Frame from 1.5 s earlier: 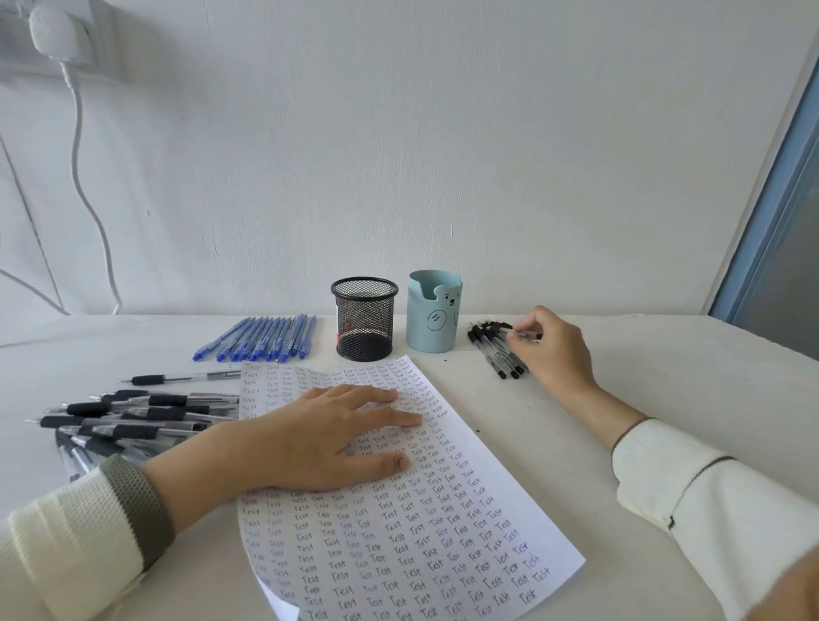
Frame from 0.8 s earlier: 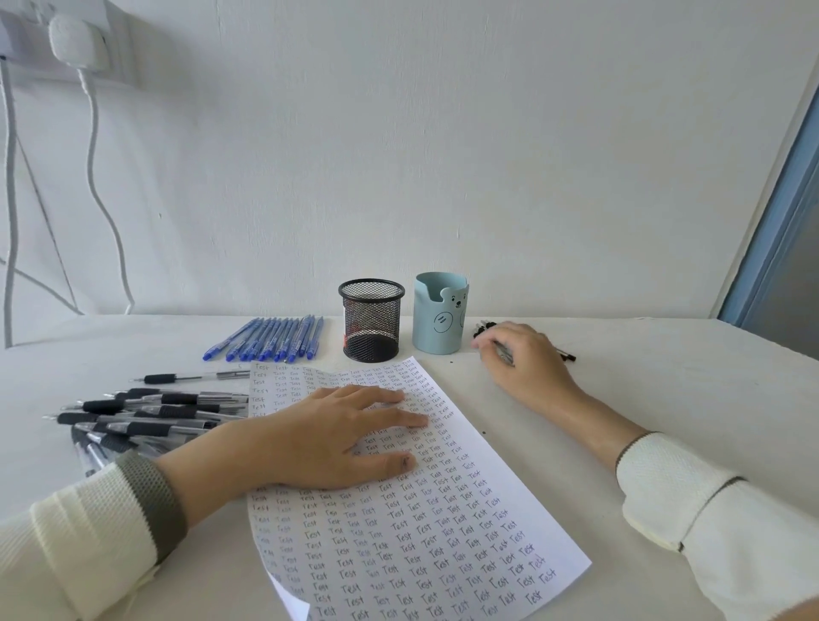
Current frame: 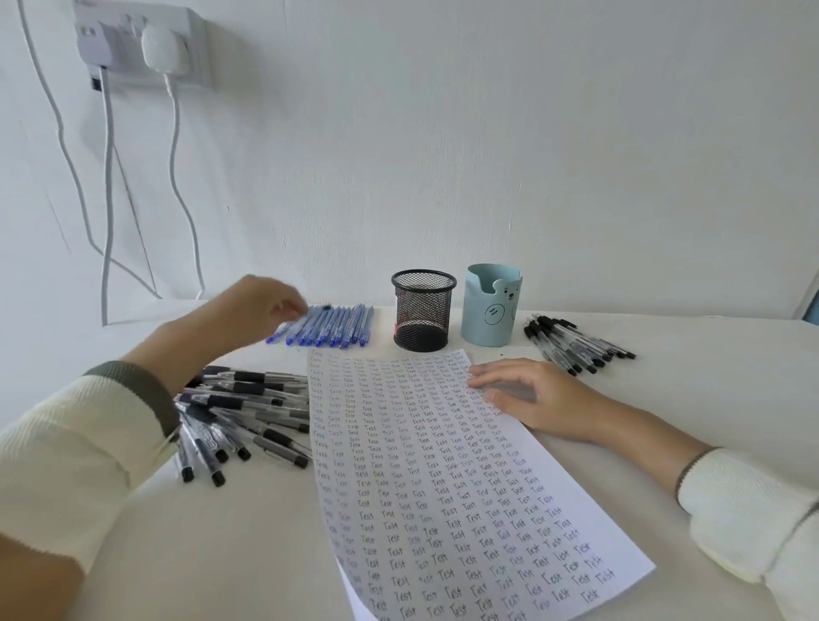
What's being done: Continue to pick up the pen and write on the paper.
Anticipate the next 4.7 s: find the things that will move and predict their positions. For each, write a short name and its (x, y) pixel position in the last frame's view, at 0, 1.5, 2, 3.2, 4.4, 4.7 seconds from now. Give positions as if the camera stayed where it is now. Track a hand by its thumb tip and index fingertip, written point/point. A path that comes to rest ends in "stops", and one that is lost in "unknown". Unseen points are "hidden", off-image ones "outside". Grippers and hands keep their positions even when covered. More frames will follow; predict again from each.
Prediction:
clear pen with black grip: (279, 311) (585, 348) (527, 340) (544, 354) (545, 351) (580, 336)
left hand: (292, 315)/(303, 313) (464, 456)/(478, 400) (461, 452)/(475, 399) (465, 452)/(487, 412) stops
right hand: (485, 397)/(465, 386) (580, 277)/(553, 294) (524, 314)/(489, 339) (492, 381)/(515, 397) (496, 384)/(524, 393) (520, 341)/(532, 365)

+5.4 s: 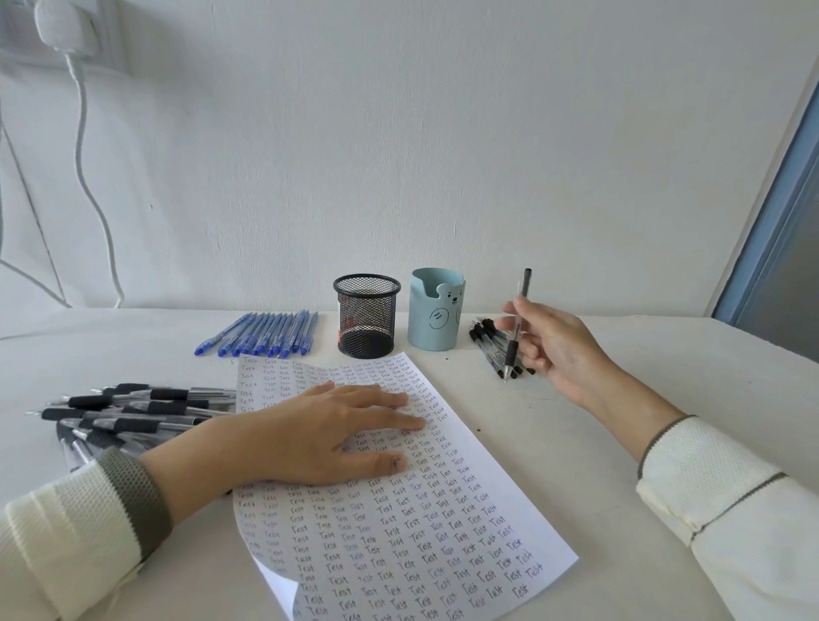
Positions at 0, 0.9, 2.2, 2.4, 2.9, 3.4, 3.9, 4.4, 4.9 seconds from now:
clear pen with black grip: (517, 323) (523, 341) hidden hidden hidden hidden hidden hidden hidden
clear pen with black grip: hidden hidden hidden hidden (164, 384) (351, 390) (371, 385) (522, 342) (505, 342)
left hand: (404, 463)/(432, 420) (403, 465)/(432, 421) (329, 352)/(348, 340) (232, 369)/(242, 366) (224, 377)/(225, 379) (386, 405)/(391, 400) (387, 443)/(373, 405) (398, 469)/(418, 404) (401, 466)/(423, 408)
right hand: (517, 298)/(502, 310) (510, 343)/(500, 341) (423, 399)/(407, 381) (424, 410)/(406, 392) (426, 411)/(407, 393) (426, 393)/(409, 391) (415, 397)/(422, 395) (528, 271)/(480, 303) (492, 314)/(442, 333)

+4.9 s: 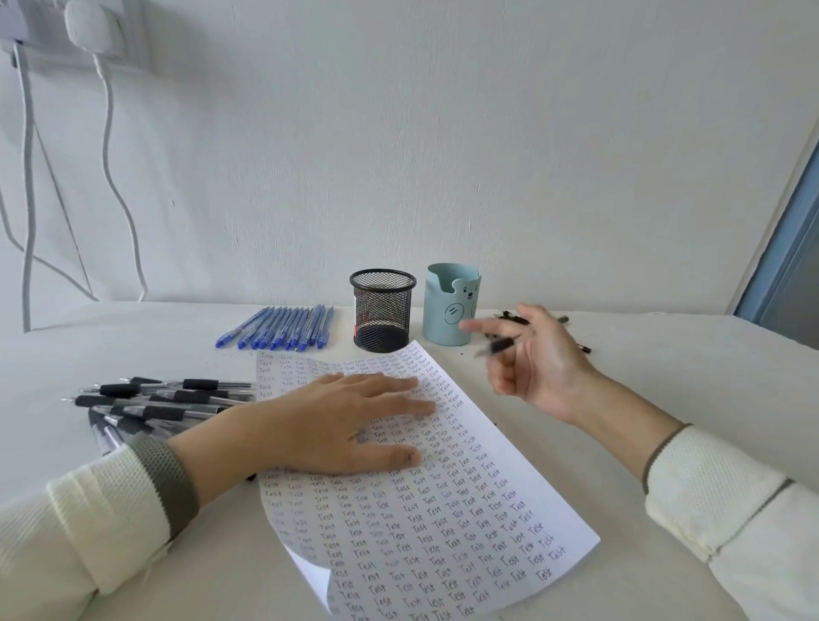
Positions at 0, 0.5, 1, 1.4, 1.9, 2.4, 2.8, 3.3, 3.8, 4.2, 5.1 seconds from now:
clear pen with black grip: (521, 337) (500, 353) (497, 353) (499, 352) (499, 350) (503, 349) (508, 345) (542, 300) (535, 333) hidden hidden
right hand: (508, 309)/(458, 327) (444, 380)/(483, 391) (450, 388)/(478, 400) (454, 388)/(483, 396) (458, 388)/(487, 395) (460, 383)/(488, 390) (495, 309)/(481, 331) (537, 292)/(522, 295) (529, 338)/(514, 329) (522, 328)/(513, 317) (528, 344)/(512, 325)

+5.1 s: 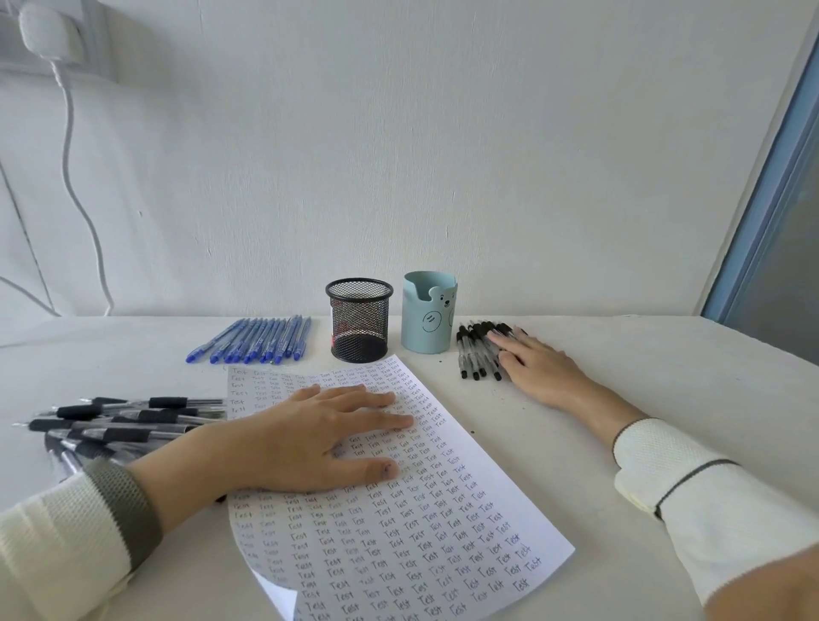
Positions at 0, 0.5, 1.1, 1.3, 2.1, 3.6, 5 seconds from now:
clear pen with black grip: hidden hidden (161, 402) (161, 402) (145, 381) (491, 342) (485, 379)
left hand: (395, 468)/(419, 417) (364, 383)/(378, 359) (203, 396)/(200, 397) (198, 395)/(208, 395) (198, 375)/(212, 367) (380, 428)/(389, 396) (386, 458)/(408, 410)
right hand: (505, 350)/(489, 331) (419, 384)/(409, 375) (410, 411)/(396, 399) (409, 410)/(395, 400) (411, 410)/(395, 401) (501, 293)/(491, 292) (413, 397)/(429, 407)

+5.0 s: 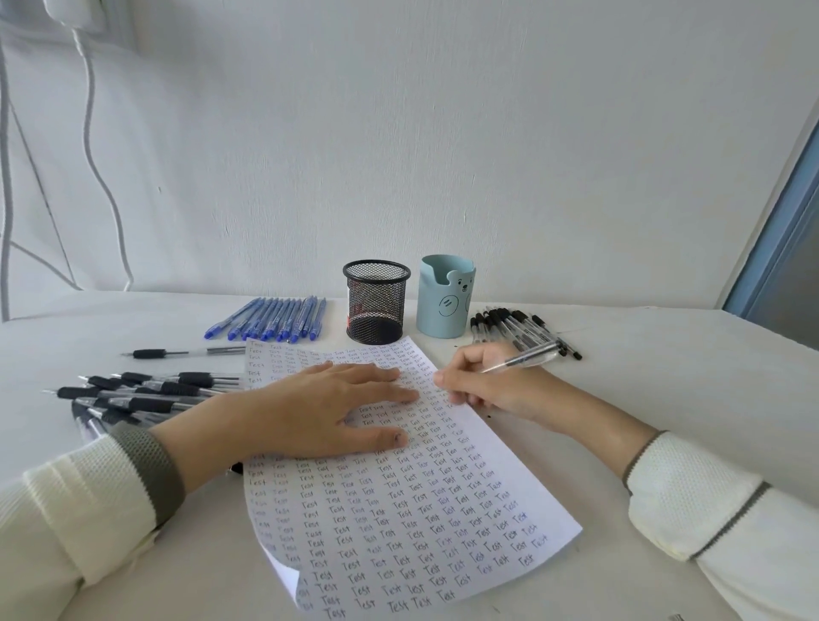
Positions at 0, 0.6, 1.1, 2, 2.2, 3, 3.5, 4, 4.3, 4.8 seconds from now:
clear pen with black grip: (505, 364) (492, 347) (494, 344) (496, 342) (495, 342) (521, 318) (529, 327) hidden hidden hidden
left hand: (404, 438)/(425, 392) (406, 438)/(428, 394) (405, 439)/(428, 395) (404, 438)/(428, 396) (404, 438)/(428, 396) (405, 440)/(428, 394) (406, 440)/(428, 394) (405, 438)/(428, 393) (367, 357)/(371, 315) (211, 357)/(216, 345)
right hand: (430, 379)/(447, 390) (440, 381)/(469, 399) (444, 384)/(473, 398) (451, 379)/(481, 396) (451, 378)/(476, 396) (506, 292)/(493, 299) (522, 332)/(501, 322) (483, 338)/(467, 333) (431, 387)/(422, 367) (431, 404)/(413, 385)

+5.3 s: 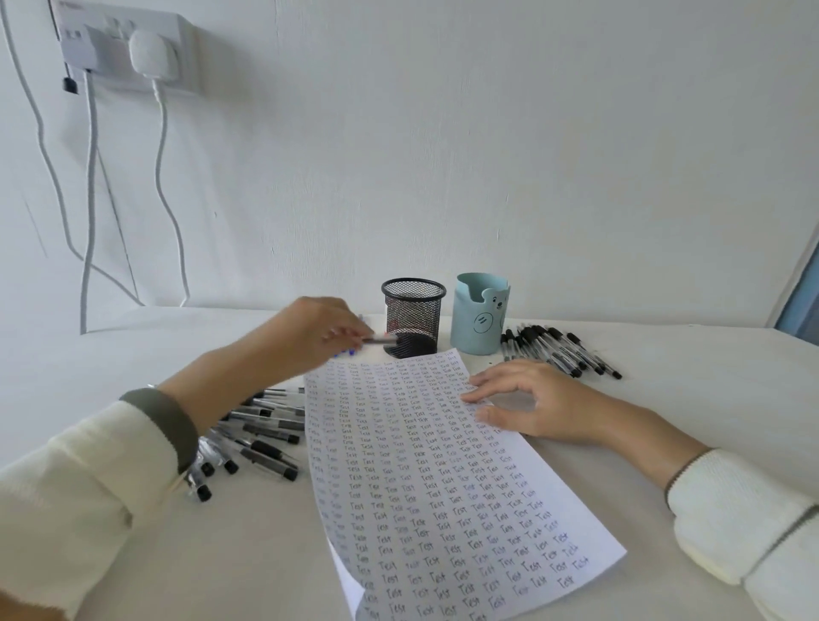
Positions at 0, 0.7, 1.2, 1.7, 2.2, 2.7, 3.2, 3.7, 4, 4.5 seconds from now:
clear pen with black grip: (348, 339) (403, 401) (581, 360) (570, 360) (553, 350) (552, 376) stops
left hand: (357, 345)/(370, 336) (430, 449)/(424, 359) (429, 445)/(423, 387) (431, 445)/(423, 388) (452, 471)/(465, 412) stops
right hand: (476, 415)/(459, 397) (447, 419)/(439, 406) (569, 294)/(539, 296) (548, 309)/(521, 305) (490, 361)/(506, 358) (490, 400)/(523, 422) (489, 403)/(523, 421) (494, 407)/(522, 422) stops

